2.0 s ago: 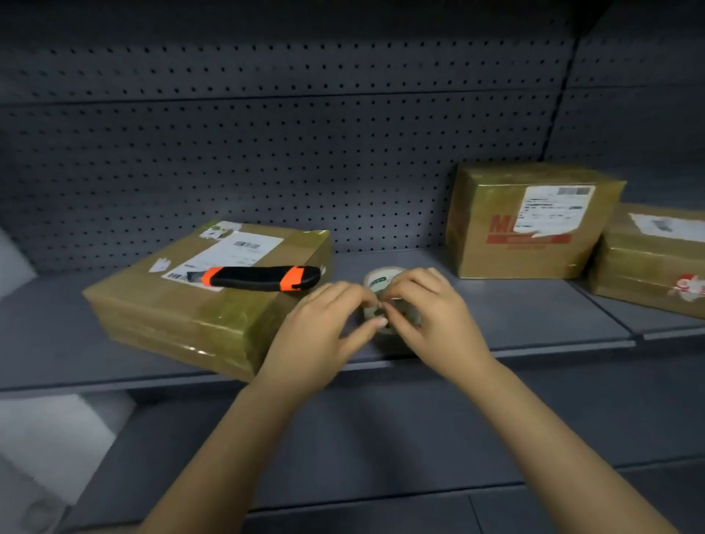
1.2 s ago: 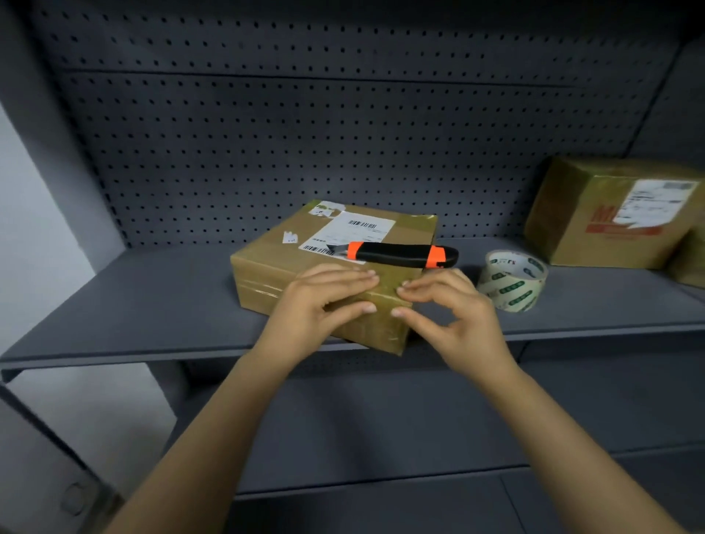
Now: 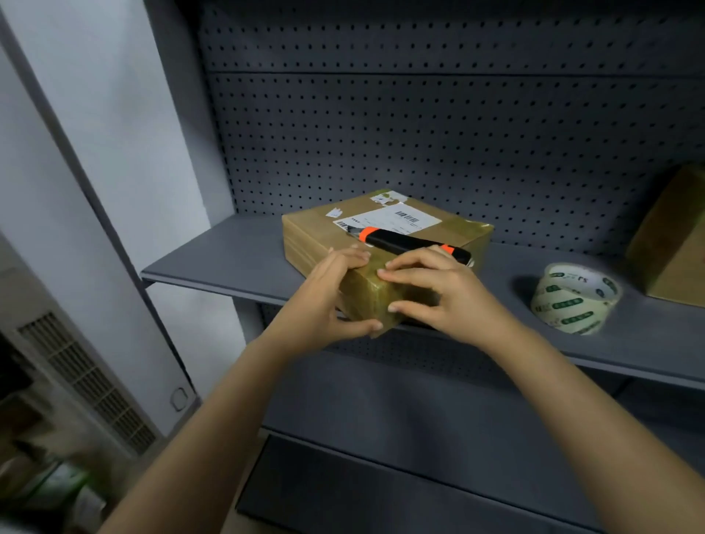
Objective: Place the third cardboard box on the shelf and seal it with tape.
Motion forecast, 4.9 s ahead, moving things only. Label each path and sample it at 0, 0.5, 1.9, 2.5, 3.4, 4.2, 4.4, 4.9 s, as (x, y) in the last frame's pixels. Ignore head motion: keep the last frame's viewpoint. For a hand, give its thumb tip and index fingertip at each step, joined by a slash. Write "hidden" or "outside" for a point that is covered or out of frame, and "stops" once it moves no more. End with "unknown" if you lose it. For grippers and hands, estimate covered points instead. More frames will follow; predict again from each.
flat cardboard box with white label: (383, 253) (393, 253) (380, 248) (386, 247) (389, 246) (374, 246) (364, 247) (365, 246)
black and orange utility knife: (410, 244) (410, 244) (366, 240) (362, 240) (355, 234) (507, 258) (495, 272) (470, 282)
left hand: (384, 324)/(369, 260) (364, 311)/(331, 267) (366, 295)/(352, 264) (315, 260)/(307, 237) (299, 235)/(295, 224) (393, 260)/(397, 257) (367, 245)/(368, 260) (423, 289)/(394, 265)
right hand: (390, 303)/(380, 271) (379, 305)/(374, 278) (376, 253)/(376, 235) (370, 253)/(371, 235) (360, 246)/(364, 230) (503, 268)/(513, 253) (495, 283)/(507, 271) (456, 286)/(464, 258)

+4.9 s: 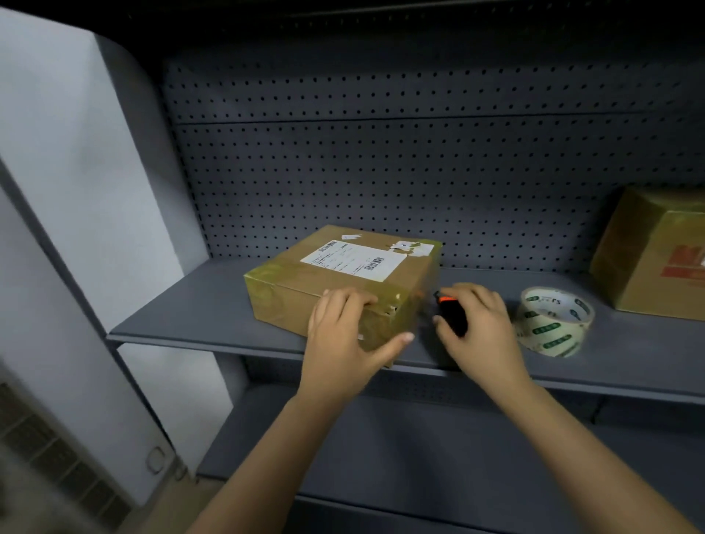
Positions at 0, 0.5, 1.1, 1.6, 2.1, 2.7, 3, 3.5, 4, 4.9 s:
flat cardboard box with white label: (345, 286) (322, 290) (340, 288) (340, 289) (330, 290) (325, 289) (327, 289) (332, 286) (331, 285) (324, 290)
black and orange utility knife: (452, 314) (472, 326) stops
left hand: (408, 330)/(376, 307) (292, 338)/(282, 309) (256, 315)/(254, 300) (244, 301)/(253, 308) (233, 300)/(249, 299) (242, 316)/(247, 302) (252, 322)/(253, 304) (259, 318)/(256, 304) (259, 318)/(262, 309) (396, 342)/(389, 339)
right hand: (439, 320)/(443, 291) (362, 327)/(357, 289) (306, 325)/(308, 297) (278, 312)/(279, 301) (275, 313)/(261, 304) (279, 313)/(283, 307) (279, 314)/(274, 304) (279, 309)/(273, 305) (279, 308)/(269, 308) (464, 352)/(461, 340)

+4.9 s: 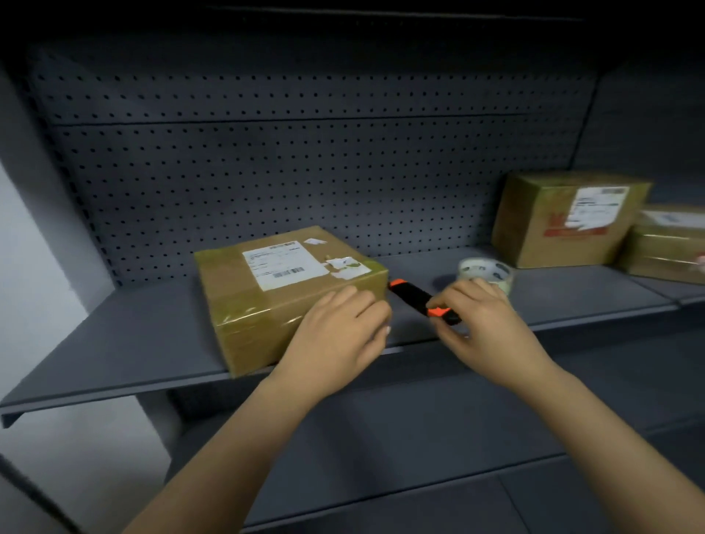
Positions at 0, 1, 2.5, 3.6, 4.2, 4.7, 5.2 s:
flat cardboard box with white label: (289, 293) (314, 282) stops
roll of clear tape with green print: (486, 277) (500, 275) (286, 433) (259, 372) (258, 370) (252, 367) (252, 369)
left hand: (384, 325)/(374, 324) (512, 281)/(499, 273) (284, 404)/(290, 411) (233, 331)/(248, 369) (230, 328)/(247, 357) (225, 318)/(245, 360) (233, 335)/(249, 342)
right hand: (437, 321)/(434, 311) (543, 276)/(534, 257) (281, 347)/(286, 351) (217, 290)/(228, 297) (216, 291)/(228, 295) (239, 268)/(229, 263) (219, 313)/(203, 304)

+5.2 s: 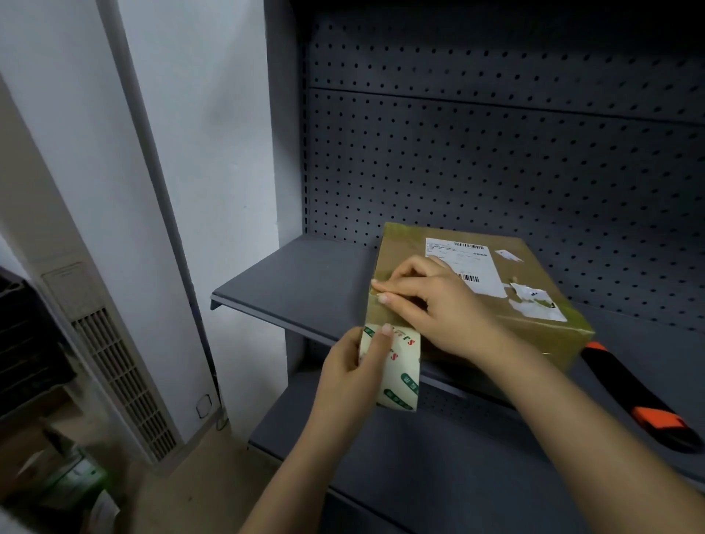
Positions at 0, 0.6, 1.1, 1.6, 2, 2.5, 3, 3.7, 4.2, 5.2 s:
black and orange utility knife: (639, 396) (639, 396) (639, 396) (639, 396) (639, 396) (639, 396) (667, 383) outside (586, 321) (510, 361)
roll of clear tape with green print: (391, 367) (379, 384) (410, 388) (415, 399) (419, 409) (421, 402) (446, 404) (453, 405) (453, 417) (438, 406)
left hand: (388, 325)/(398, 338) (386, 326)/(388, 353) (418, 347)/(396, 356) (421, 348)/(385, 363) (416, 347)/(402, 342) (418, 343)/(410, 342) (444, 344)/(431, 342) (450, 348)/(436, 343) (451, 359)/(436, 351) (420, 344)/(428, 346)
right hand: (382, 296)/(370, 281) (383, 300)/(376, 285) (416, 311)/(413, 292) (412, 313)/(408, 295) (417, 317)/(412, 294) (420, 323)/(419, 296) (600, 339)/(600, 330) outside (594, 346)/(586, 336) (533, 381)/(529, 355)

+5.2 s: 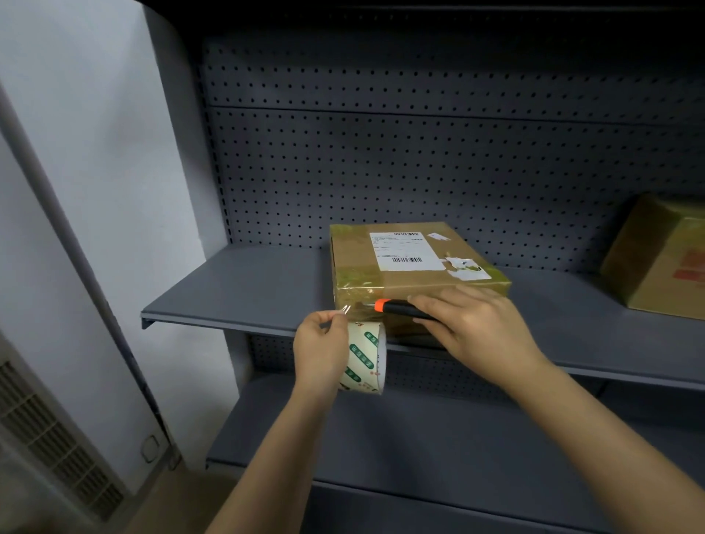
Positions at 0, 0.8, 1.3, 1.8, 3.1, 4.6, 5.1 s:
black and orange utility knife: (408, 309) (388, 262) (396, 256) stops
roll of clear tape with green print: (361, 357) (361, 359) (359, 363) (343, 400) (330, 372) (301, 290) (313, 292)
left hand: (339, 312)/(346, 312) (346, 309)/(349, 311) (342, 317)/(346, 317) (328, 350)/(332, 356) (318, 327)/(319, 323) (316, 252)/(301, 270) (321, 248)/(301, 272)
right hand: (424, 319)/(418, 300) (384, 266)/(383, 241) (359, 292)/(351, 282) (360, 293)/(352, 282) (330, 335)/(335, 308) (344, 248)/(345, 256) (365, 242)/(366, 250)

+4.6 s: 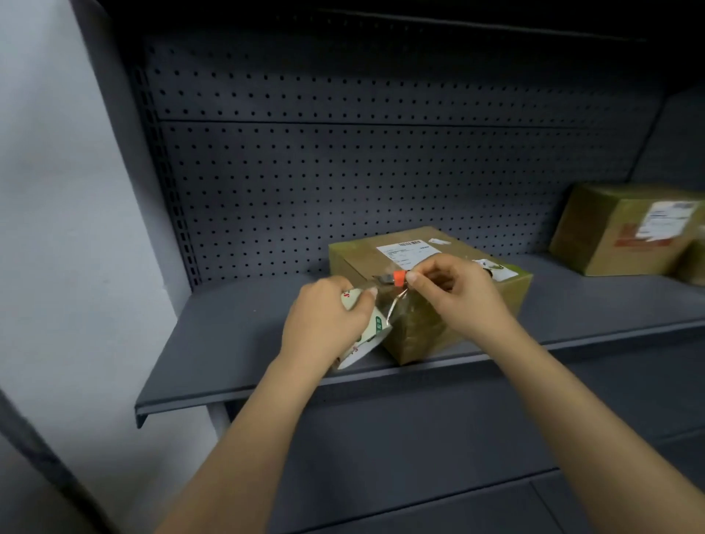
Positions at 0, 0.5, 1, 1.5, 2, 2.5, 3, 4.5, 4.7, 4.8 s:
flat cardboard box with white label: (430, 290) (430, 290) (430, 290) (430, 290) (430, 290) (430, 290) (443, 283) (472, 292) stops
roll of clear tape with green print: (361, 328) (370, 327) (376, 330) (373, 332) (377, 334) (395, 332) (404, 345) (559, 370) stops
left hand: (371, 283)/(352, 305) (371, 277)/(344, 306) (387, 284)/(358, 310) (386, 286)/(356, 311) (384, 287)/(361, 313) (403, 295)/(383, 320) (413, 301)/(387, 326) (529, 333)/(540, 380) (548, 331)/(546, 364) (551, 338)/(539, 354)
right hand: (406, 274)/(408, 282) (416, 262)/(418, 271) (426, 277)/(428, 281) (420, 289)/(425, 290) (441, 287)/(428, 276) (433, 298)/(419, 284) (424, 299)/(427, 287) (519, 310)/(505, 293) (519, 312)/(505, 292) (520, 317)/(505, 293)

